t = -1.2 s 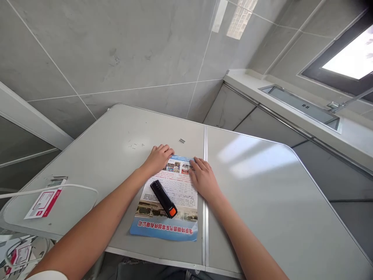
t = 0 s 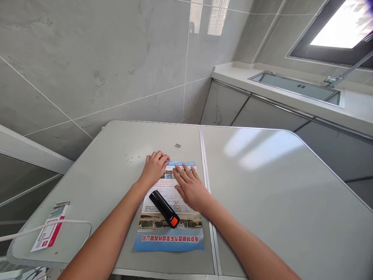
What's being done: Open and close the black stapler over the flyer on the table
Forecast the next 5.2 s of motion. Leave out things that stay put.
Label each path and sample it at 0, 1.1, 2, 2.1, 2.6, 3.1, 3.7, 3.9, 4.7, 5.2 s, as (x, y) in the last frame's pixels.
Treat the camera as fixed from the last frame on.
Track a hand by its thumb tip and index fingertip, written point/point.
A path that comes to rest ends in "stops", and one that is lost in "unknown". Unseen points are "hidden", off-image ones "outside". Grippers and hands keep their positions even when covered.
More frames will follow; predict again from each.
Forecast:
black stapler with orange end: (164, 208) (164, 208) (178, 211) (181, 211) (204, 212) (208, 214) (213, 206) (215, 205) (217, 210) (218, 217)
blue and white printed flyer: (171, 206) (173, 202) (186, 206) (189, 207) (213, 208) (216, 213) (217, 217) stops
left hand: (167, 162)/(169, 161) (165, 161)/(170, 162) (172, 163)/(177, 164) (176, 164)/(181, 164) (202, 164)/(204, 165) (189, 194)/(194, 189) (194, 209)/(196, 200) (196, 211)/(196, 203) (195, 214)/(195, 204) (194, 213)/(195, 209)
right hand: (176, 186)/(173, 172) (191, 172)/(193, 177) (220, 233)/(207, 225) (224, 234)/(212, 225) (247, 233)/(238, 229) (245, 227)/(243, 225) (224, 212)/(220, 202) (232, 211)/(229, 205) (243, 206)/(235, 212) (245, 208)/(235, 209)

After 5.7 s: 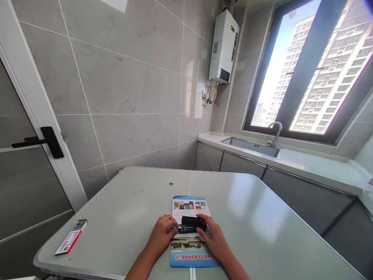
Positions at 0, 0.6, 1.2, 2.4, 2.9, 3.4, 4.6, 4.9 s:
black stapler with orange end: (192, 224) (192, 221) (195, 203) (196, 208) (195, 222) stops
left hand: (178, 228)/(179, 229) (175, 225)/(178, 217) (180, 197)/(177, 194) (171, 192)/(171, 188) (180, 201)/(186, 199) (182, 205)/(187, 202) (164, 190)/(161, 204) (167, 193)/(163, 205)
right hand: (200, 226)/(197, 215) (196, 230)/(196, 224) (195, 209)/(192, 202) (196, 214)/(196, 206) (194, 211)/(192, 209) (187, 216)/(181, 212) (214, 190)/(220, 201) (215, 195)/(221, 204)

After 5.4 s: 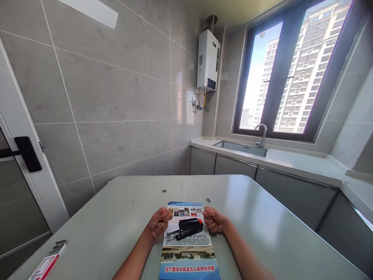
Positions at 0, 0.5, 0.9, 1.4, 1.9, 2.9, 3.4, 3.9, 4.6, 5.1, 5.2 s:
black stapler with orange end: (189, 228) (189, 227) (190, 227) (194, 225) (201, 225) (197, 211) stops
small strip of staples: (164, 191) (164, 191) (164, 191) (166, 191) (168, 196) (174, 209) hidden hidden hidden hidden hidden
left hand: (164, 208)/(160, 218) (167, 217)/(159, 224) (165, 215)/(157, 225) (165, 187)/(165, 194) (162, 202)/(165, 202) (173, 213)/(174, 212) (176, 218)/(177, 216) stops
right hand: (204, 212)/(211, 216) (200, 216)/(208, 218) (200, 216)/(208, 218) (200, 215)/(209, 218) (201, 216)/(209, 218) (188, 219)/(187, 210) stops

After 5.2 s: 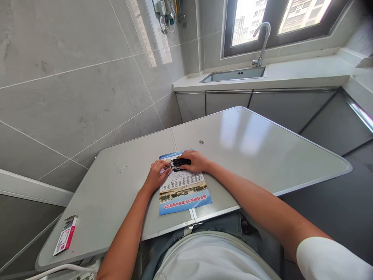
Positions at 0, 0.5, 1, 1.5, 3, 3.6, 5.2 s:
black stapler with orange end: (181, 163) (183, 163) (180, 173) (193, 145) (196, 152) (196, 152) (178, 175)
left hand: (171, 168)/(170, 168) (166, 171)/(168, 171) (174, 174)/(170, 171) (173, 172)/(175, 166) (177, 176)/(176, 166) (176, 176)/(176, 166) (158, 164)/(160, 165)
right hand: (179, 168)/(177, 161) (181, 168)/(178, 161) (177, 179)/(176, 172) (189, 147)/(191, 144) (192, 154)/(188, 152) (193, 155)/(189, 153) (180, 179)/(175, 174)

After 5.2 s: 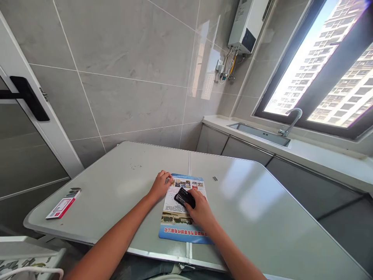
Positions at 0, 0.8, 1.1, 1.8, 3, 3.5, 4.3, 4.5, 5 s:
black stapler with orange end: (185, 198) (222, 217) stops
blue and white printed flyer: (186, 207) (221, 220) stops
left hand: (172, 178)/(173, 180) (173, 179)/(172, 184) (172, 176)/(166, 186) (169, 175)/(169, 183) (171, 177)/(170, 185) stops
right hand: (187, 204)/(185, 196) (235, 199)/(232, 194) unknown

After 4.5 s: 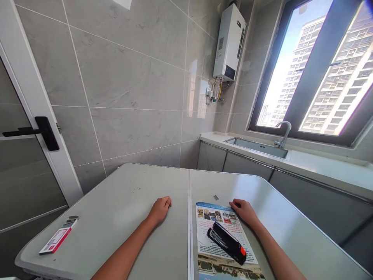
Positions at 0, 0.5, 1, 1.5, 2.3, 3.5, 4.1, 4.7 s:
black stapler with orange end: (227, 243) (227, 243) (227, 243) (226, 240) (227, 241) (234, 245) (229, 244) (231, 251)
blue and white printed flyer: (224, 245) (224, 245) (224, 245) (224, 245) (224, 245) (227, 248) (216, 232) (216, 235)
small strip of staples: (216, 197) (216, 197) (216, 197) (216, 197) (173, 176) (167, 181) stops
left hand: (170, 199)/(170, 208) (170, 200)/(170, 208) (172, 201)/(170, 208) (194, 199)/(197, 199) (172, 177)/(173, 177) (205, 204)/(206, 205) (202, 197)/(203, 199) (197, 197)/(198, 200)
right hand: (229, 202)/(235, 210) (229, 202)/(235, 210) (231, 219)/(228, 217) (235, 244)/(222, 231) (235, 243)/(222, 233) (237, 252)/(233, 239) (236, 249)/(229, 234) (240, 253)/(233, 239)

